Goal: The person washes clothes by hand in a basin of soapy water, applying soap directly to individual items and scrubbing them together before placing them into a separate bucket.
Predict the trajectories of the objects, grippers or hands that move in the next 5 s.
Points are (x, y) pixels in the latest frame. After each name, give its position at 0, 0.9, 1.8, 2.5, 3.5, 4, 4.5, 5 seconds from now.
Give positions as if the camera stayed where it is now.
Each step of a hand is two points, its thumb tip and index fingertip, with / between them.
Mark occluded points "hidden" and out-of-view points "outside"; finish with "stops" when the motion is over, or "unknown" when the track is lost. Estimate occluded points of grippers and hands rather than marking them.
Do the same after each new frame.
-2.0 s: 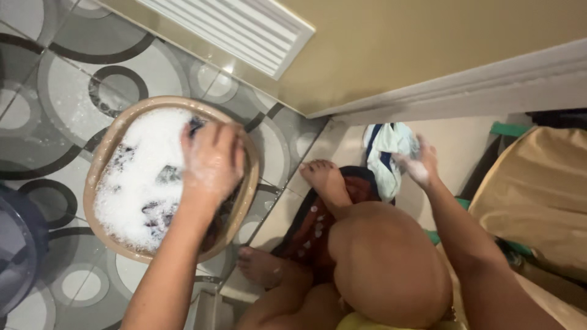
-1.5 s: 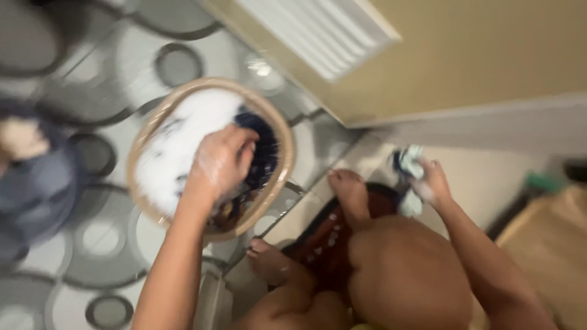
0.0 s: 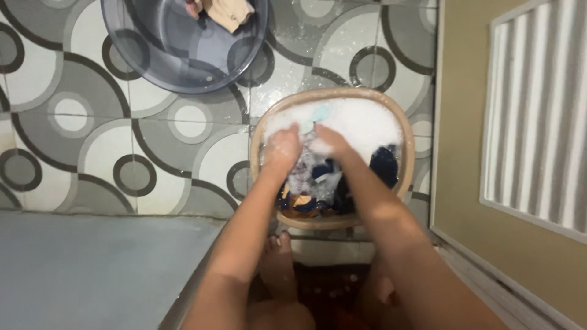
mint green underwear: (314, 121) (347, 149) (327, 131) (384, 146) (337, 137) (356, 131) (329, 158) (327, 127)
left hand: (300, 138)/(295, 133) (280, 118)/(269, 132) (328, 159)/(342, 112) (295, 153)/(301, 156) (333, 137)/(330, 131) (339, 139)/(328, 131) (320, 164)/(330, 146) (334, 168)/(340, 139)
right hand: (306, 139)/(302, 134) (415, 127)/(423, 111) (331, 167)/(338, 138) (470, 132)/(469, 84) (339, 135)/(345, 125) (363, 135)/(375, 124) (363, 153)/(365, 141) (353, 128)/(350, 104)

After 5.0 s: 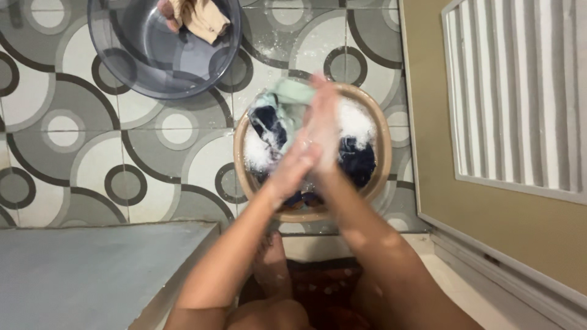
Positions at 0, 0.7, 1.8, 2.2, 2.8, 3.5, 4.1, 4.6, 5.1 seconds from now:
mint green underwear: (293, 103) (294, 121) (311, 146) (320, 140) (306, 139) (301, 152) (322, 127) (306, 146) (329, 121)
white soap bar: (340, 128) (337, 124) (327, 163) hidden hidden hidden hidden hidden (328, 155)
left hand: (302, 137)/(309, 116) (273, 105)/(295, 101) (319, 123)/(323, 118) (315, 127)/(324, 106) (283, 99)/(312, 115) (304, 112)/(315, 128) (293, 101)/(314, 111) (314, 112)/(325, 113) (324, 92)/(333, 110)
right hand: (314, 96)/(311, 80) (341, 112)/(332, 98) (325, 172)/(326, 155) (344, 117)/(330, 130) (326, 107)/(323, 104) (296, 125)/(298, 128) (362, 96)/(340, 101) (301, 127)/(305, 128) (349, 105)/(354, 115)

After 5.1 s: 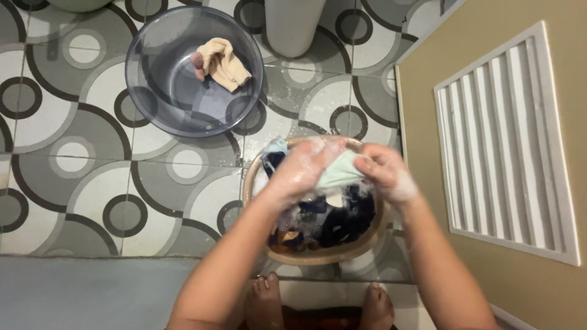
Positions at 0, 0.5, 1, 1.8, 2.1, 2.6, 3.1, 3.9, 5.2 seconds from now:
mint green underwear: (341, 171) (333, 176) (332, 200) (354, 152) (350, 146) (333, 172) (338, 156) (323, 155) (332, 168)
left hand: (341, 147)/(346, 162) (325, 147)/(344, 152) (333, 167)/(343, 171) (321, 142)/(321, 138) (306, 149)/(328, 141) (329, 138)/(337, 142) (325, 131)/(345, 142) (311, 166)/(304, 148) (334, 145)/(342, 155)
right hand: (359, 159)/(363, 168) (349, 156)/(346, 159) (339, 169)/(338, 178) (413, 137)/(396, 145) (426, 101)/(379, 118) (329, 137)/(328, 143) (368, 123)/(374, 121) (347, 144)/(347, 140) (327, 135)/(332, 151)

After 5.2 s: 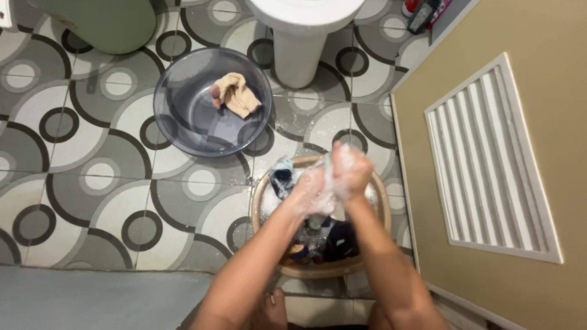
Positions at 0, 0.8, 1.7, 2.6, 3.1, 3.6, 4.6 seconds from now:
mint green underwear: (328, 183) (338, 169) (335, 177) (327, 182) (322, 188) (328, 197) (331, 179)
left hand: (329, 163)/(337, 171) (308, 152)/(326, 161) (323, 152)/(340, 159) (319, 151)/(332, 168) (320, 168)/(330, 169) (332, 171)/(341, 174) (307, 153)/(313, 162)
right hand: (323, 153)/(328, 168) (381, 142)/(374, 144) (359, 135)/(364, 141) (352, 159)/(346, 162) (340, 151)/(343, 150) (327, 166)/(325, 172) (370, 178)/(364, 179)

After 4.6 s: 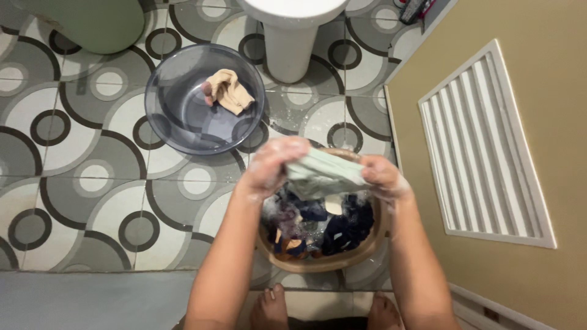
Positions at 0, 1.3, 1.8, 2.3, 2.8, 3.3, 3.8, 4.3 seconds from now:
mint green underwear: (326, 174) (326, 171) (325, 159) (311, 195) (335, 169) (324, 191) (327, 181) (319, 166)
left hand: (301, 149)/(307, 158) (334, 184)/(331, 157) (267, 126)/(288, 126) (318, 146)/(329, 162) (318, 152)/(340, 167) (322, 164)/(336, 169) (329, 170)/(337, 170) (263, 130)/(284, 131)
right hand: (365, 172)/(360, 174) (322, 152)/(340, 167) (384, 152)/(358, 150) (337, 167)/(329, 175) (349, 137)/(356, 141) (323, 153)/(325, 157) (328, 125)/(331, 139) (390, 163)/(369, 161)

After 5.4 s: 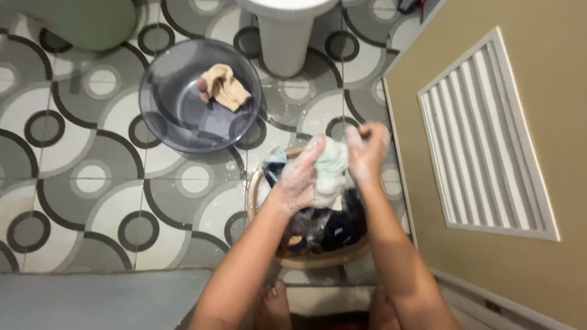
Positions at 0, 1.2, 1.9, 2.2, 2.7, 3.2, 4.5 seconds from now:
mint green underwear: (330, 170) (325, 181) (334, 180) (332, 175) (326, 205) (336, 180) (351, 164)
left hand: (316, 141)/(337, 149) (329, 170)/(335, 170) (339, 184)/(346, 179) (291, 144)/(304, 146) (327, 171)/(339, 183) (330, 155)/(340, 161) (345, 142)/(354, 146)
right hand: (350, 131)/(360, 133) (335, 151)/(336, 149) (344, 170)/(348, 173) (399, 165)/(379, 163) (325, 166)/(328, 161) (328, 172)/(336, 169) (363, 128)/(361, 141)

